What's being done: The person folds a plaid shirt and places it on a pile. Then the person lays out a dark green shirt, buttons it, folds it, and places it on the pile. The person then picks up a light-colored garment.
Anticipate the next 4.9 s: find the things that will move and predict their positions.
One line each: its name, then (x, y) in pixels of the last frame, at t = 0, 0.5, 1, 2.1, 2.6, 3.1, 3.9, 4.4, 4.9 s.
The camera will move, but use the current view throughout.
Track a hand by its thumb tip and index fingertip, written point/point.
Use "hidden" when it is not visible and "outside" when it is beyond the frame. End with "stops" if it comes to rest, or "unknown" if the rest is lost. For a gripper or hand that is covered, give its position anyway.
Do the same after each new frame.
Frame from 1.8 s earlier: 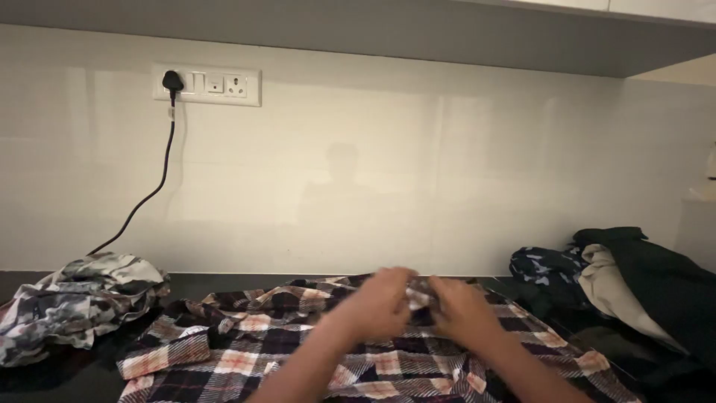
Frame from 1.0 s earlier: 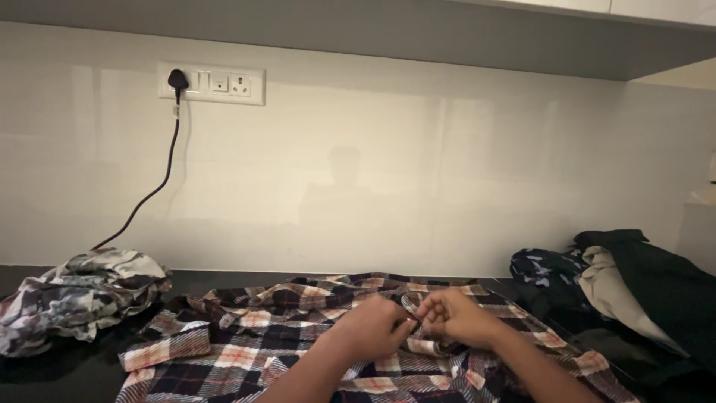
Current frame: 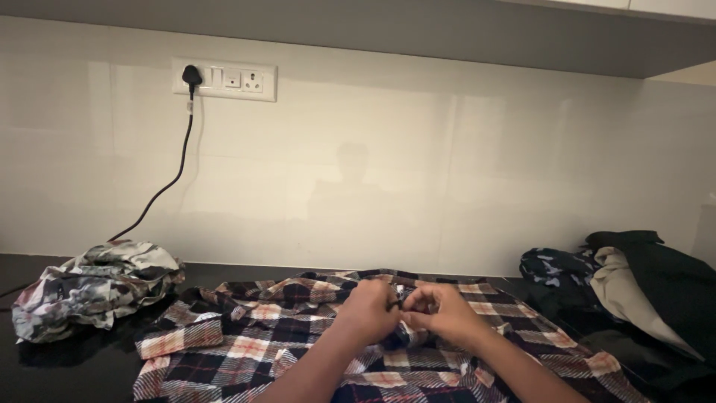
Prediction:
right hand: (403, 316)/(407, 312) (398, 323)/(403, 306) (413, 321)/(409, 315) (418, 320)/(418, 317) (420, 316)/(418, 312) (417, 314)/(418, 313) (416, 318)/(420, 318) (416, 311)/(421, 310) (415, 312)/(419, 310)

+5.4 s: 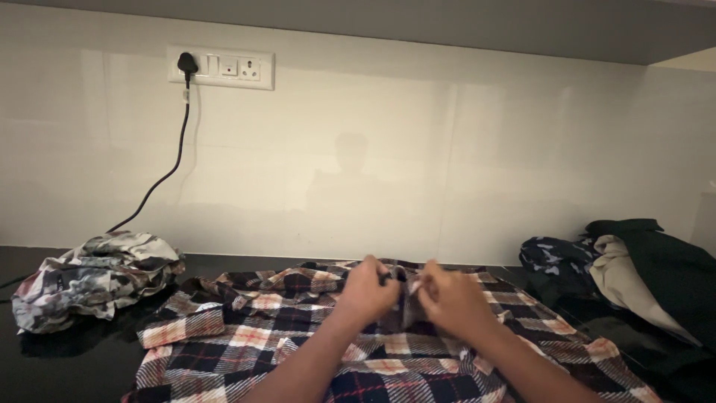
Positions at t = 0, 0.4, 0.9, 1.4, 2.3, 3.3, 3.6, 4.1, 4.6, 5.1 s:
plaid shirt: (381, 341) (381, 340) (378, 338) (378, 346) (397, 269) (379, 312) (386, 302) (370, 301) (381, 304) (382, 300)
left hand: (392, 281)/(381, 275) (376, 289)/(364, 272) (338, 342)/(320, 281) (331, 358)/(319, 334) (350, 241)/(349, 208) (360, 291)/(335, 291) (365, 277)/(358, 293) (342, 281)/(316, 284) (400, 291)/(326, 255) (386, 285)/(325, 249)
right hand: (417, 289)/(425, 282) (466, 278)/(475, 304) (497, 361)/(461, 309) (492, 372)/(467, 354) (473, 257)/(487, 230) (422, 315)/(424, 274) (416, 284)/(422, 266) (413, 287)/(412, 294) (412, 300)/(429, 258) (415, 301)/(397, 274)

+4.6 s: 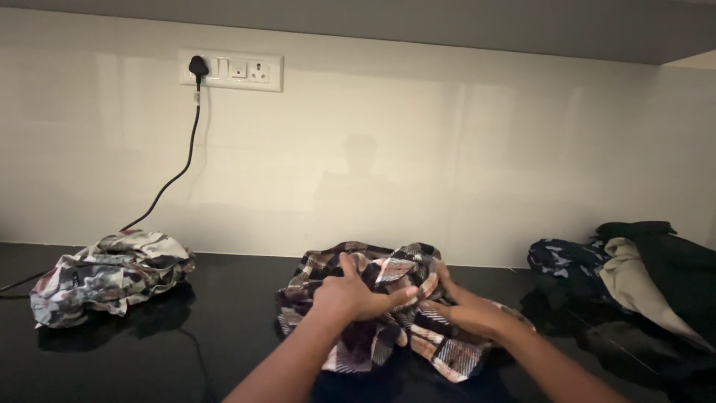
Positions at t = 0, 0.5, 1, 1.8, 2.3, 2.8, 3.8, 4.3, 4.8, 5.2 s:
plaid shirt: (392, 307) (393, 302) (388, 287) (413, 322) (409, 320) (399, 319) (135, 250) (124, 258) stops
left hand: (411, 293)/(337, 257) (397, 288)/(336, 251) (360, 276)/(385, 208) (399, 354)/(372, 267) (391, 331)/(347, 256) (376, 341)/(383, 301) (145, 272)/(106, 236) (156, 267)/(130, 222) (313, 282)/(295, 237) (387, 319)/(374, 297)
right hand: (423, 303)/(440, 261) (427, 304)/(409, 276) (470, 245)/(492, 220) (463, 290)/(449, 293) (456, 329)/(437, 277) (435, 328)/(423, 284) (421, 306)/(419, 295) (418, 320)/(415, 305) (425, 321)/(421, 302) (480, 298)/(492, 284)

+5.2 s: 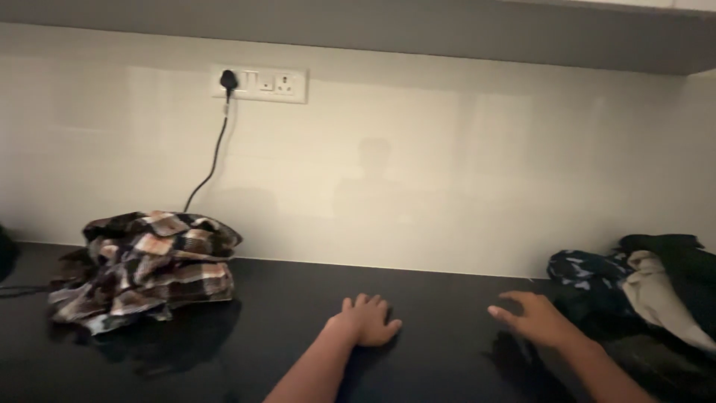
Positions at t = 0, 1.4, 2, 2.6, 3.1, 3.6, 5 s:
dark green shirt: (687, 275) outside (692, 311) (615, 355) (497, 350) (495, 336) (475, 348)
left hand: (398, 328)/(385, 306) (389, 325)/(384, 307) (393, 327)/(389, 305) (437, 328)/(434, 307) (340, 291)/(341, 273) (354, 301)/(346, 284) (401, 310)/(398, 304)
right hand: (491, 310)/(503, 297) (694, 341)/outside (533, 272)/(535, 267) (452, 305)/(446, 294) (521, 337)/(528, 317) (539, 276)/(542, 274) (500, 298)/(497, 281)

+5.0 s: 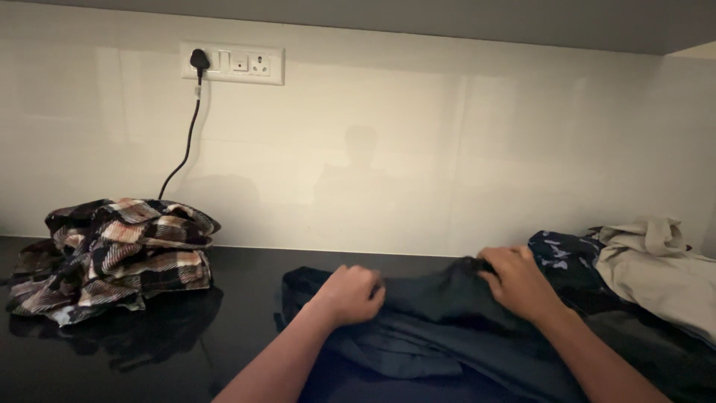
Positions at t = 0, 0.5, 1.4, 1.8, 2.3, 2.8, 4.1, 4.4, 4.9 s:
dark green shirt: (447, 330) (439, 338) (433, 334) (433, 340) (435, 338) (457, 328) (452, 330) (452, 333) (420, 318)
left hand: (383, 294)/(380, 288) (419, 308)/(418, 286) (418, 280)/(411, 258) (435, 297)/(413, 289) (388, 246)/(392, 261) (385, 302)/(356, 233) (365, 310)/(365, 297) (364, 290)/(364, 281) (314, 224)/(308, 220)
right hand: (481, 279)/(479, 263) (439, 304)/(437, 283) (438, 275)/(447, 259) (433, 293)/(443, 261) (434, 307)/(442, 297) (483, 239)/(480, 234) (507, 229)/(511, 239) (513, 234)/(516, 239) (505, 253)/(506, 252)

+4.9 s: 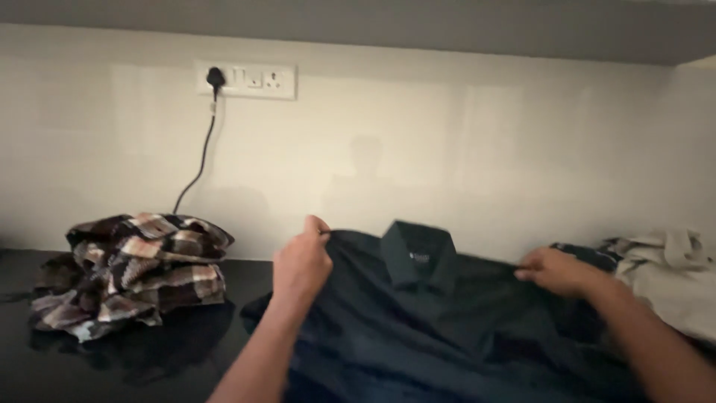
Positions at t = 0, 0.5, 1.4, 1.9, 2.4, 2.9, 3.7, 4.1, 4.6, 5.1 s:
dark green shirt: (431, 330) (408, 321) (413, 340) (411, 344) (403, 343) (400, 345) (404, 336) (411, 332) (415, 330) (409, 331)
left hand: (326, 236)/(320, 231) (322, 271)/(310, 253) (341, 295)/(306, 287) (302, 330)/(292, 311) (280, 323)/(292, 324) (234, 368)/(246, 334) (170, 305)/(171, 297) (262, 314)/(252, 279) (325, 312)/(322, 292) (296, 314)/(292, 295)
right hand: (516, 266)/(517, 264) (453, 268)/(450, 239) (451, 316)/(458, 299) (452, 318)/(460, 300) (450, 314)/(467, 295) (450, 316)/(466, 296) (450, 314)/(467, 295) (452, 316)/(468, 298) (457, 316)/(467, 298) (502, 326)/(522, 310)

